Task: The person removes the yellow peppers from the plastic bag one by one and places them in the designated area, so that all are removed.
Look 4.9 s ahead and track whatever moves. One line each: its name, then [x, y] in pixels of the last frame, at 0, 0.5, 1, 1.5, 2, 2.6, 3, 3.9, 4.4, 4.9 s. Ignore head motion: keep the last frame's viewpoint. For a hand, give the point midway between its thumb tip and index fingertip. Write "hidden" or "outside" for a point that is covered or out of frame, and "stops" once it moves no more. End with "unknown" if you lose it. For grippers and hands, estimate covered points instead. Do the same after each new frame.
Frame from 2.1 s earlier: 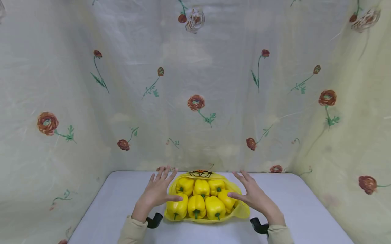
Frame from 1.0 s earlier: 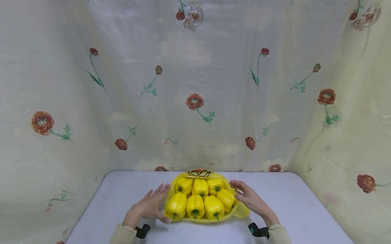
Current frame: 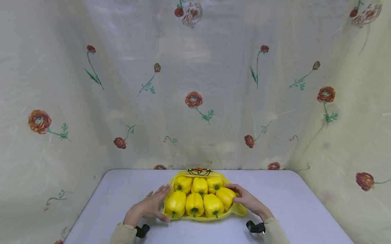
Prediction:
yellow bell pepper: [225, 198] [226, 199] [226, 199] [227, 200] [227, 201] [228, 201] [229, 200] [230, 199] [231, 198] [234, 195]

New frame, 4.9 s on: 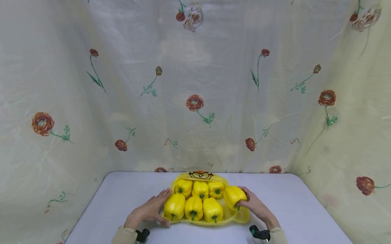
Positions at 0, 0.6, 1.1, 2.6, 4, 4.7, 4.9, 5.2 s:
yellow bell pepper: [235, 197] [246, 194] [256, 194] [260, 200] [257, 199] stops
right hand: [236, 189] [246, 186] [256, 186] [260, 192] [258, 192] [264, 188] [266, 186] [268, 183]

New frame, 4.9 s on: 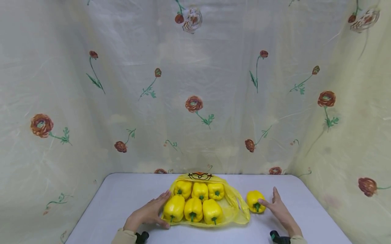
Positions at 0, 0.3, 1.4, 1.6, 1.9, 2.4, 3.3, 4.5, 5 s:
right hand: [266, 188] [267, 184] [251, 177] [246, 179] [237, 183] [225, 187] [216, 196] [214, 203] [215, 203]

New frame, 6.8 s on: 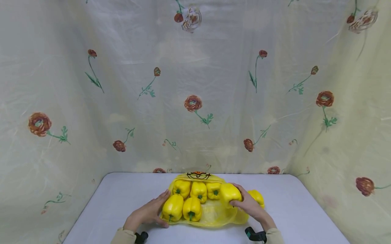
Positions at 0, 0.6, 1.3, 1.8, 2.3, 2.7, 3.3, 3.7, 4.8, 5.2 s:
yellow bell pepper: [230, 195] [249, 191] [270, 191] [275, 194] [277, 200] [275, 202] [274, 204] stops
right hand: [231, 187] [248, 182] [267, 184] [273, 187] [275, 192] [275, 194] [273, 196] [273, 195] [278, 191] [281, 184]

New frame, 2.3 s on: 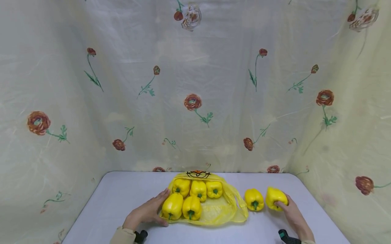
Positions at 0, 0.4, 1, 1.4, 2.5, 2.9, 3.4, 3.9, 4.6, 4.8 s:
right hand: [275, 191] [274, 193] [272, 195] [272, 194] [277, 190] [281, 183] [271, 177] [254, 174] [228, 180] [223, 182]

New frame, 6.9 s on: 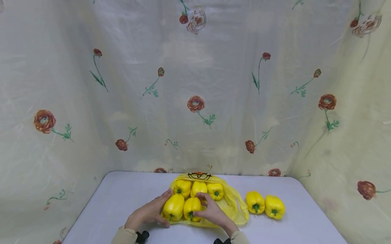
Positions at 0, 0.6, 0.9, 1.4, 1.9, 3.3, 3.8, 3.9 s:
yellow bell pepper: [193, 209] [192, 211] [192, 211] [192, 211] [192, 212] [202, 201] [211, 195] [215, 193]
right hand: [198, 197] [199, 202] [199, 203] [198, 203] [198, 204] [208, 193] [216, 187] [219, 185]

